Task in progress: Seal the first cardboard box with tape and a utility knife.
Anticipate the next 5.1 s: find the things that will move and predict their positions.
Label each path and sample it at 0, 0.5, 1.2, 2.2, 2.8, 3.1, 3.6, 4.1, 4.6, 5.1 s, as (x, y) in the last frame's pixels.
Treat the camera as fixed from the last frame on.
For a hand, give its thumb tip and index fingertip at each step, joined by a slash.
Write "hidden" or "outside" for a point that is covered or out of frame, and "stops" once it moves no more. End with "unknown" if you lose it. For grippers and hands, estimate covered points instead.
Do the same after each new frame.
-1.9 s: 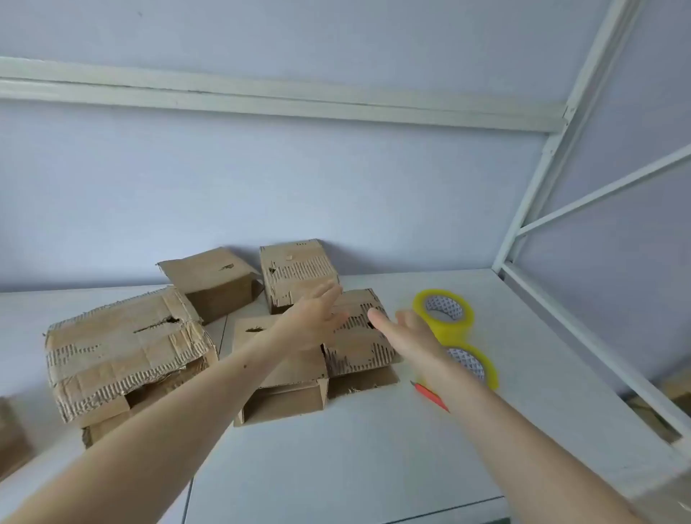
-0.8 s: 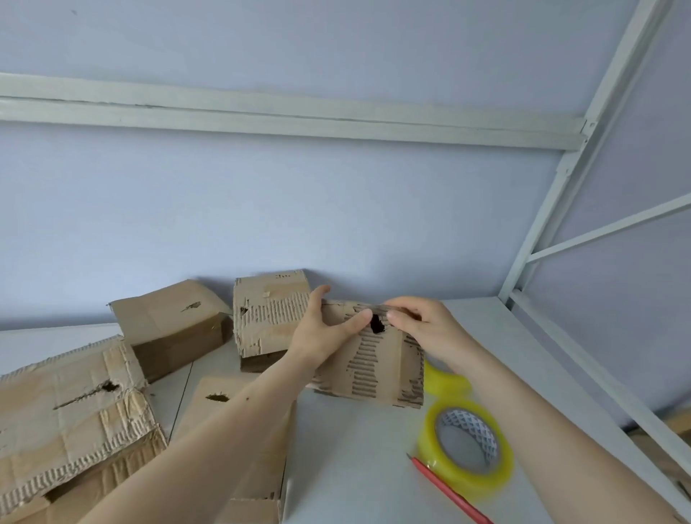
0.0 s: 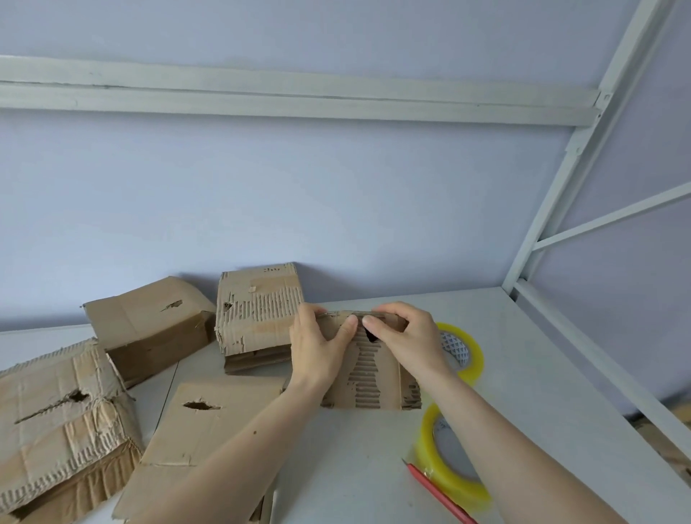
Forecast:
small torn cardboard box with a round hole: (369, 363) (371, 361) (370, 366) (369, 367) (370, 366) (370, 364) (382, 382) (360, 410) (369, 427) (373, 493)
yellow packing tape roll: (453, 456) (453, 456) (453, 456) (453, 456) (453, 456) (453, 456) (453, 456) (453, 456) (468, 477) (475, 423)
red utility knife: (441, 494) (441, 494) (441, 494) (441, 494) (441, 494) (441, 494) (441, 494) (441, 494) (441, 494) (480, 464)
left hand: (354, 316)/(329, 314) (349, 313)/(331, 309) (357, 322)/(344, 313) (380, 343)/(348, 317) (361, 323)/(348, 316) (358, 317)/(344, 315) (363, 319)/(345, 320) (351, 344)/(325, 347) (364, 352)/(354, 339) (389, 329)/(418, 381)
right hand: (364, 318)/(371, 312) (387, 317)/(393, 305) (379, 318)/(385, 315) (376, 322)/(384, 312) (374, 323)/(384, 313) (380, 317)/(378, 321) (401, 310)/(395, 329) (415, 351)/(436, 375) (435, 410)/(448, 409) (460, 348)/(473, 349)

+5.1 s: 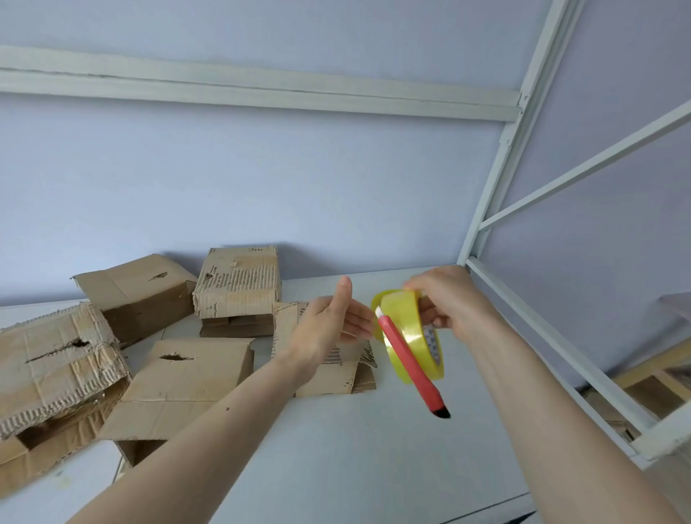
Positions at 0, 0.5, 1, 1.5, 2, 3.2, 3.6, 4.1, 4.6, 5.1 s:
small torn cardboard box with a round hole: (333, 359) (333, 359) (333, 359) (333, 359) (333, 359) (333, 359) (333, 359) (328, 334) (330, 335) (332, 340)
yellow packing tape roll: (408, 335) (347, 292) (332, 288) (331, 291) (334, 306) (335, 433) (328, 434) (316, 423) (333, 425) (325, 427)
red utility knife: (412, 365) (360, 289) (350, 251) (358, 234) (365, 208) (349, 266) (347, 268) (335, 280) (331, 282) (321, 290)
left hand: (347, 276)/(371, 319) (311, 241)/(352, 268) (350, 294)/(337, 272) (351, 265)/(327, 264) (354, 282)/(349, 262) (357, 369)/(346, 375) (356, 367)/(351, 380) (355, 353)/(341, 370) (368, 351)/(355, 371) (363, 356)/(356, 385)
right hand: (405, 292)/(413, 291) (330, 301)/(369, 276) (363, 251)/(355, 252) (353, 236)/(367, 250) (362, 210)/(375, 224) (344, 265)/(360, 275) (343, 269)/(362, 281) (329, 279)/(342, 293) (319, 283)/(336, 301) (318, 294)/(336, 307)

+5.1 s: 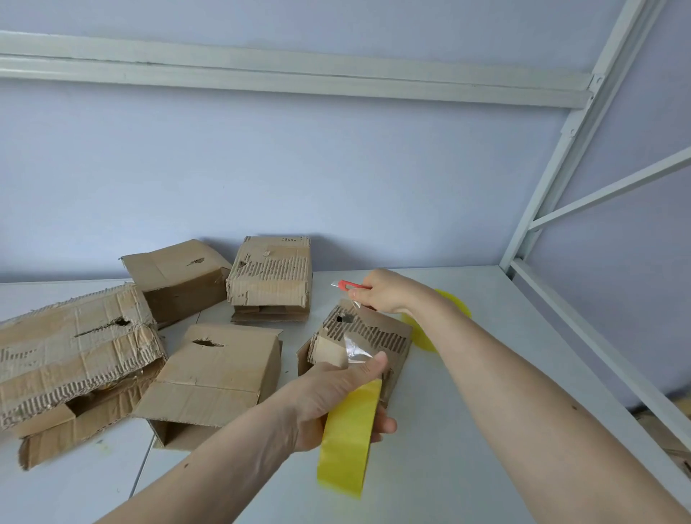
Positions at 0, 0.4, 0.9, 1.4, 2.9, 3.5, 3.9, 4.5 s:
yellow packing tape roll: (350, 434) (346, 445) (336, 445) (334, 446) (341, 414) (334, 404) (334, 403) (329, 411)
red utility knife: (353, 286) (343, 285) (334, 287) (338, 297) (336, 289) (339, 296) stops
left hand: (393, 362)/(384, 390) (383, 373)/(373, 394) (351, 373)/(351, 387) (344, 366)/(347, 392) (351, 345)/(352, 365) (347, 336)/(347, 354) (349, 349)/(346, 355) (347, 359)/(342, 358)
right hand: (349, 289)/(367, 304) (339, 286)/(361, 304) (334, 287)/(357, 292) (337, 298)/(358, 302) (324, 283)/(341, 308) (318, 294)/(342, 298) (324, 300)/(339, 297) (324, 298)/(338, 286)

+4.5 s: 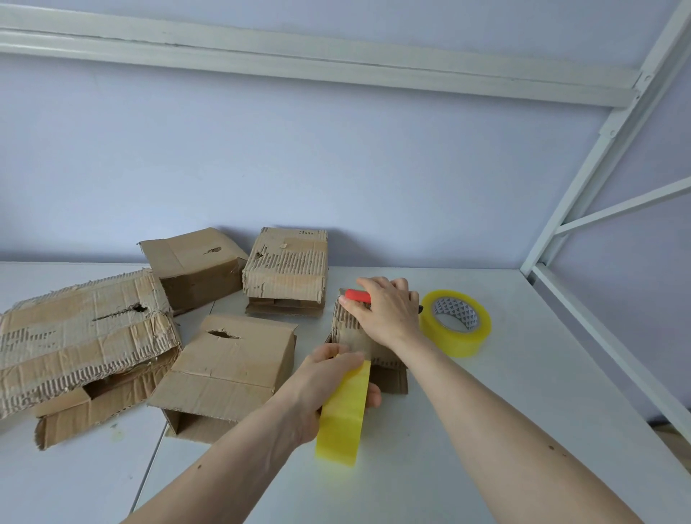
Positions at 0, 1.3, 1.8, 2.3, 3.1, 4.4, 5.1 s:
small torn cardboard box with a round hole: (373, 346) (374, 354) (374, 354) (374, 354) (374, 354) (374, 354) (391, 339)
yellow packing tape roll: (343, 412) (338, 407) (337, 407) (330, 417) (336, 388) (428, 411) (473, 399)
red utility knife: (360, 296) (379, 356) (367, 306) (366, 309) hidden (472, 381) (490, 355)
left hand: (364, 359)/(358, 358) (353, 357)/(352, 354) (353, 358)/(355, 353) (347, 371)/(348, 362) (354, 347)/(353, 333) (412, 382)/(398, 361) (364, 323)/(353, 292)
right hand: (341, 295)/(355, 283) (392, 344)/(389, 346) (335, 335)/(372, 309) (338, 323)/(372, 308) (342, 314)/(362, 342) (416, 374)/(430, 364) (429, 379)/(435, 350)

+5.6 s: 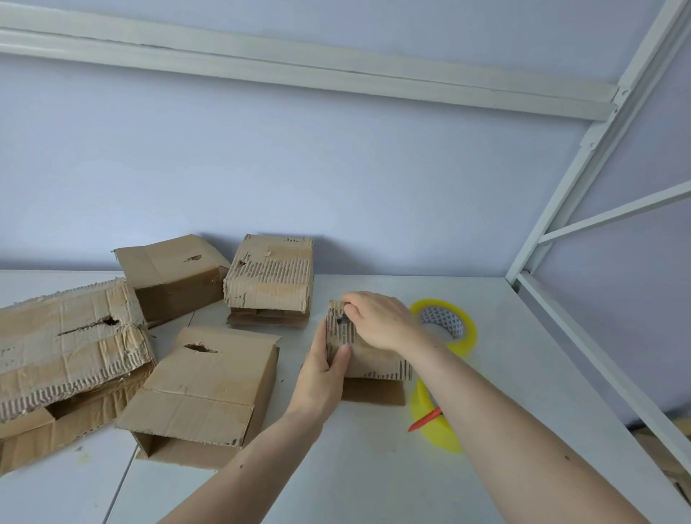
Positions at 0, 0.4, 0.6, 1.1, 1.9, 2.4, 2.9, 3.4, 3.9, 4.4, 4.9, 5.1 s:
left hand: (344, 342)/(327, 313) (339, 345)/(329, 313) (339, 351)/(331, 319) (326, 334)/(329, 317) (336, 314)/(332, 307) (343, 301)/(341, 296) (327, 298)/(343, 301) (328, 301)/(345, 304) (317, 301)/(330, 299) (316, 347)/(331, 327) (345, 357)/(336, 326) (344, 367)/(338, 327)
right hand: (349, 302)/(349, 308) (340, 297)/(341, 312) (338, 300)/(343, 308) (334, 324)/(341, 290) (329, 358)/(338, 293) (331, 356)/(345, 298) (339, 323)/(347, 305) (346, 292)/(366, 318) (365, 383)/(360, 297) (356, 351)/(361, 322) (363, 362)/(360, 313) (372, 384)/(357, 301)

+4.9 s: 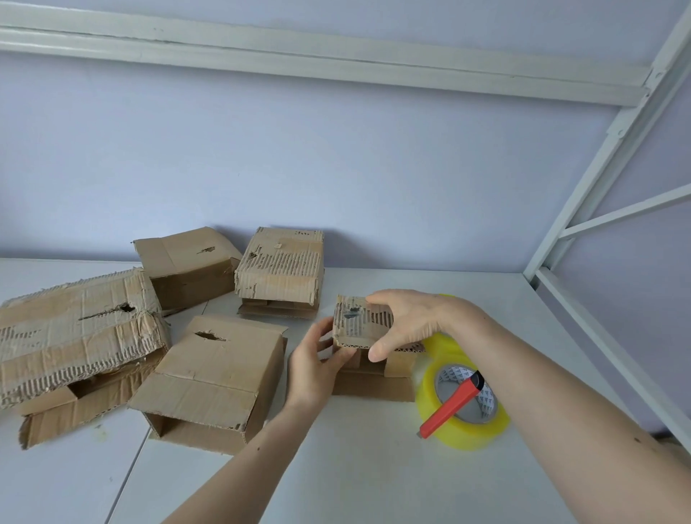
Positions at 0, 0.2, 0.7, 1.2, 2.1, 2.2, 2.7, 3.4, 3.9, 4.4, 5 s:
yellow packing tape roll: (462, 400) (462, 400) (462, 400) (462, 400) (462, 400) (462, 400) (473, 420) (433, 418) (414, 414) (404, 447) (383, 444)
red utility knife: (451, 405) (451, 405) (451, 405) (451, 405) (451, 405) (451, 405) (458, 427) (484, 390) (410, 347) (387, 288) (364, 266)
left hand: (351, 350)/(343, 318) (350, 360)/(345, 320) (329, 296)/(331, 302) (344, 294)/(349, 303) (337, 292)/(336, 291) (330, 295)/(333, 297) (322, 320)/(332, 331) (442, 407)/(436, 406) (424, 393)/(420, 388) (411, 376)/(416, 377) (402, 376)/(390, 388)
right hand: (368, 354)/(367, 306) (376, 377)/(365, 294) (364, 371)/(370, 304) (364, 369)/(369, 311) (420, 429)/(436, 385) (445, 436)/(431, 397) (467, 443)/(453, 414) (445, 381)/(448, 379) (412, 336)/(419, 351) (394, 278)/(404, 292) (364, 260)/(382, 272)

